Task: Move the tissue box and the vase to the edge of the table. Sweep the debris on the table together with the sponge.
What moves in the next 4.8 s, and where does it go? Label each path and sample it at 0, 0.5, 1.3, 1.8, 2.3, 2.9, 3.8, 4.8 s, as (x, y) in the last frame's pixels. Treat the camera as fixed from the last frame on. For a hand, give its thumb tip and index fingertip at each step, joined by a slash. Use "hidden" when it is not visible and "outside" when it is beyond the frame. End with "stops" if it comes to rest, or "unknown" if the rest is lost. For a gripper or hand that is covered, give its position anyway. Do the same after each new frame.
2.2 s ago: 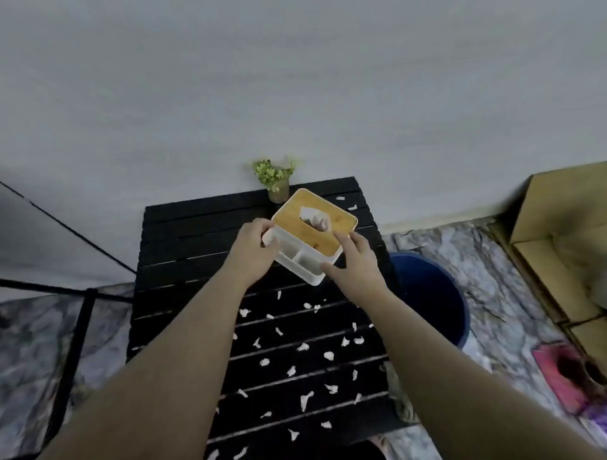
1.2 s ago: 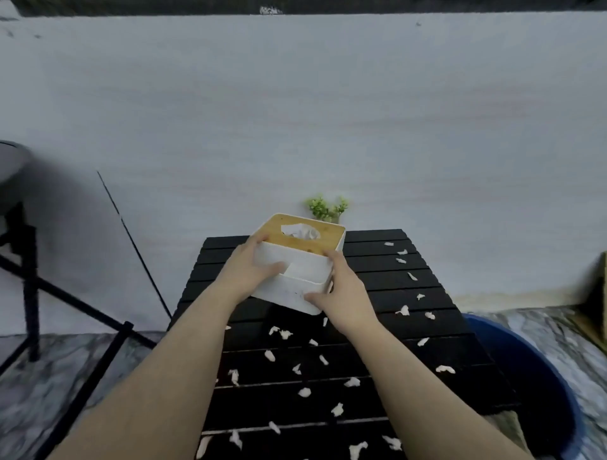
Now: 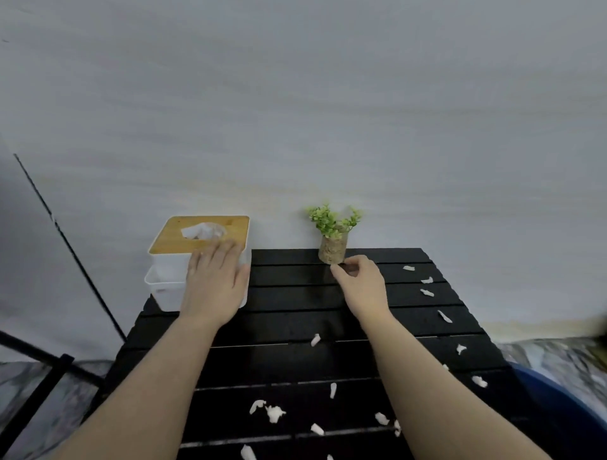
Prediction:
small vase with green plant: (333, 240) (327, 241) (275, 251) stops
white paper scraps: (327, 403) (327, 403) (327, 403) (327, 403) (327, 403) (327, 403) (367, 450) (367, 440)
left hand: (244, 261)/(240, 239) (243, 266)/(237, 241) (240, 278)/(231, 244) outside outside outside outside outside
right hand: (332, 264)/(341, 262) (314, 243)/(338, 233) (376, 332)/(376, 311) outside outside outside outside outside

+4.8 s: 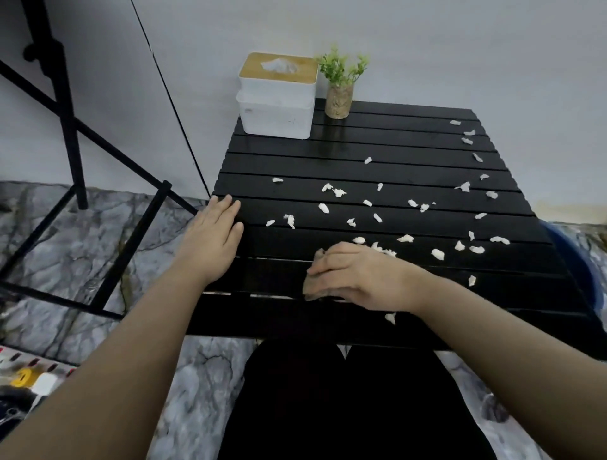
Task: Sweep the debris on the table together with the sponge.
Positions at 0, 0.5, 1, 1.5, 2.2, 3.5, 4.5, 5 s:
grey-brown sponge: (319, 275) (274, 224) (277, 218) (273, 178) (295, 192) (375, 281) (355, 246) (445, 279)
white paper scraps: (398, 223) (416, 208) (417, 205) (420, 205) (421, 212) (443, 240) (459, 223) (486, 228)
left hand: (239, 221)/(236, 197) (244, 212)/(243, 189) (244, 208)/(243, 187) (250, 190)/(247, 170) (250, 190)/(247, 169) (320, 254)/(313, 226) (310, 214)/(304, 190) (380, 233)/(370, 205)
right hand: (326, 291)/(309, 289) (286, 227)/(267, 228) (288, 233)/(274, 226) (277, 185)/(264, 180) (301, 199)/(287, 194) (384, 295)/(373, 269) (339, 273)/(330, 249) (446, 306)/(425, 285)

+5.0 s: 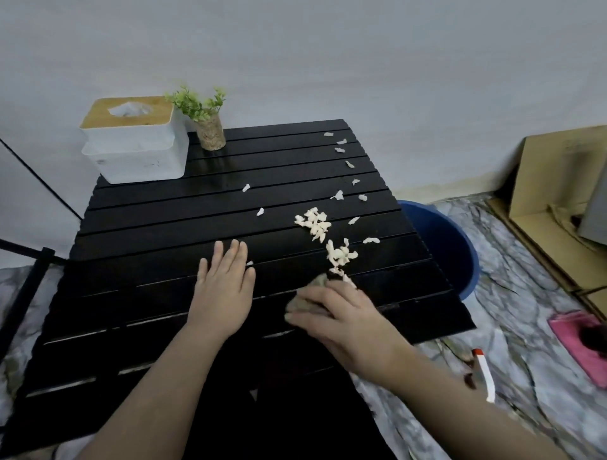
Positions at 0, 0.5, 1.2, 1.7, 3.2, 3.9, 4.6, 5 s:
grey-brown sponge: (307, 300) (330, 232) hidden hidden (298, 183) (353, 207) (385, 214) (381, 176)
white paper scraps: (330, 242) (317, 220) (327, 226) (342, 221) (349, 224) (349, 199) (355, 200) (350, 202)
left hand: (250, 264)/(240, 237) (242, 263)/(232, 237) (182, 258)/(175, 233) (188, 229)/(181, 208) (204, 205)/(197, 188) (309, 238)/(298, 214) (304, 208)/(297, 190) (295, 176)/(288, 161)
right hand: (312, 327)/(288, 312) (328, 246)/(316, 231) (268, 238)/(257, 221) (281, 208)/(276, 194) (299, 198)/(293, 183) (351, 221)/(338, 215) (384, 223)/(379, 215) (379, 183)/(373, 171)

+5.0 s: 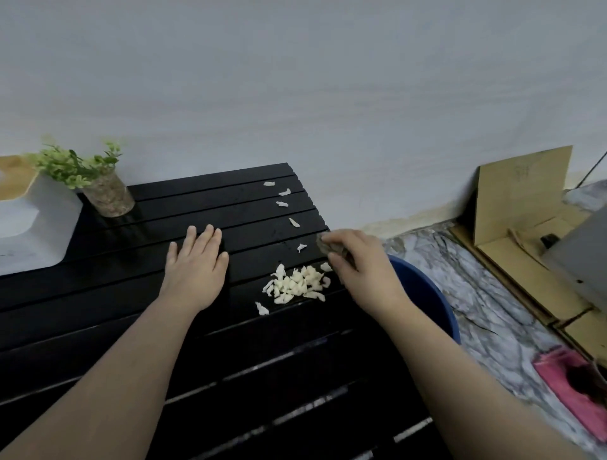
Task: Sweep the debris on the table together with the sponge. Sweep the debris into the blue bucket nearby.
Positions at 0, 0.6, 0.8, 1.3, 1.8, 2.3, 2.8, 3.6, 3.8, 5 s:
grey-brown sponge: (331, 246) (269, 173) (275, 202) (282, 187) (288, 205) (292, 211) (287, 252) (301, 251) (321, 253) (352, 289)
white paper scraps: (297, 284) (297, 284) (297, 284) (297, 284) (297, 284) (297, 284) (297, 284) (335, 286) (359, 287) hidden
left hand: (223, 249)/(216, 226) (224, 249)/(219, 224) (225, 249)/(218, 224) (224, 250)/(218, 224) (224, 248)/(219, 224) (225, 249)/(218, 225) (210, 248)/(206, 227) (198, 293)/(190, 263) (256, 282)/(248, 251) (280, 290)/(272, 259)
right hand: (330, 255)/(321, 240) (272, 178)/(265, 166) (280, 210)/(264, 201) (282, 202)/(273, 185) (290, 210)/(276, 199) (294, 214)/(280, 202) (290, 259)/(275, 236) (280, 271)/(281, 244) (305, 274)/(303, 251) (332, 307)/(326, 282)

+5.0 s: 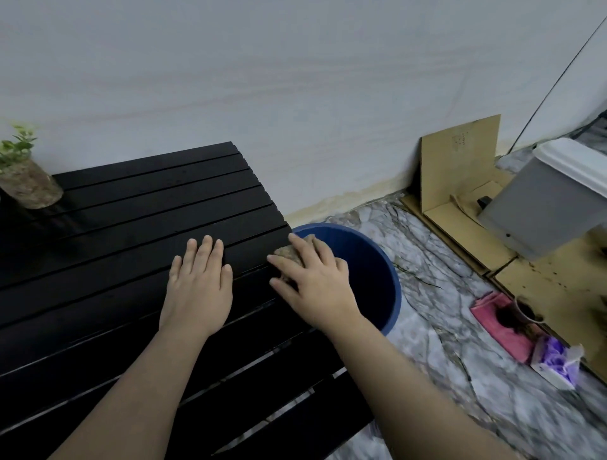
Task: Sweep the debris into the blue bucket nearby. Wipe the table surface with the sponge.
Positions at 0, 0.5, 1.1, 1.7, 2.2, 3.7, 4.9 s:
grey-brown sponge: (292, 254) (277, 253) (273, 380) (319, 357) (165, 420) outside (70, 284)
left hand: (225, 263)/(215, 235) (224, 262)/(214, 235) (166, 438)/(164, 387) outside outside outside outside
right hand: (274, 273)/(268, 251) (259, 279)/(251, 257) (263, 439)/(248, 397) (298, 394)/(305, 358) outside/(162, 414) outside (72, 315)/(60, 300)

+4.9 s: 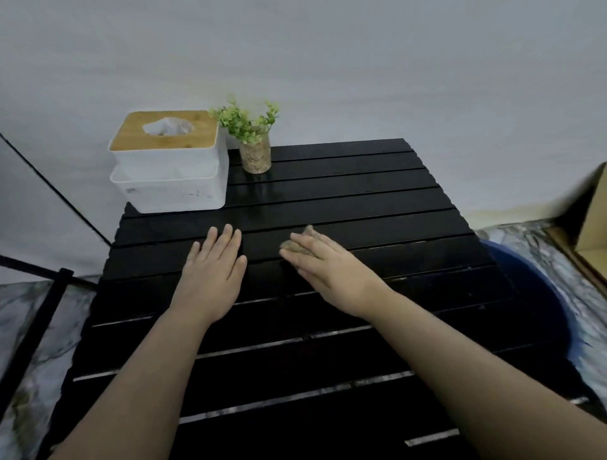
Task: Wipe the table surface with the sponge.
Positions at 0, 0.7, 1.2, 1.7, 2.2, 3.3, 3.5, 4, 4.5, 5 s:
grey-brown sponge: (298, 243) (447, 200) (493, 249) (448, 264) (370, 251) (421, 250) (369, 343) (437, 277) (537, 336) (544, 366)
left hand: (242, 251)/(235, 225) (326, 262)/(316, 232) (386, 325)/(365, 280) (276, 348)/(261, 304) (216, 357)/(208, 310) (314, 350)/(303, 305) (331, 348)/(311, 300) (329, 338)/(316, 299) (498, 391)/(458, 332) (486, 388)/(453, 334)
right hand: (300, 269)/(285, 254) (436, 206)/(434, 194) (485, 265)/(477, 244) (439, 269)/(437, 234) (361, 270)/(351, 247) (418, 261)/(411, 238) (374, 388)/(348, 356) (431, 305)/(418, 278) (526, 359)/(521, 313) (539, 400)/(520, 341)

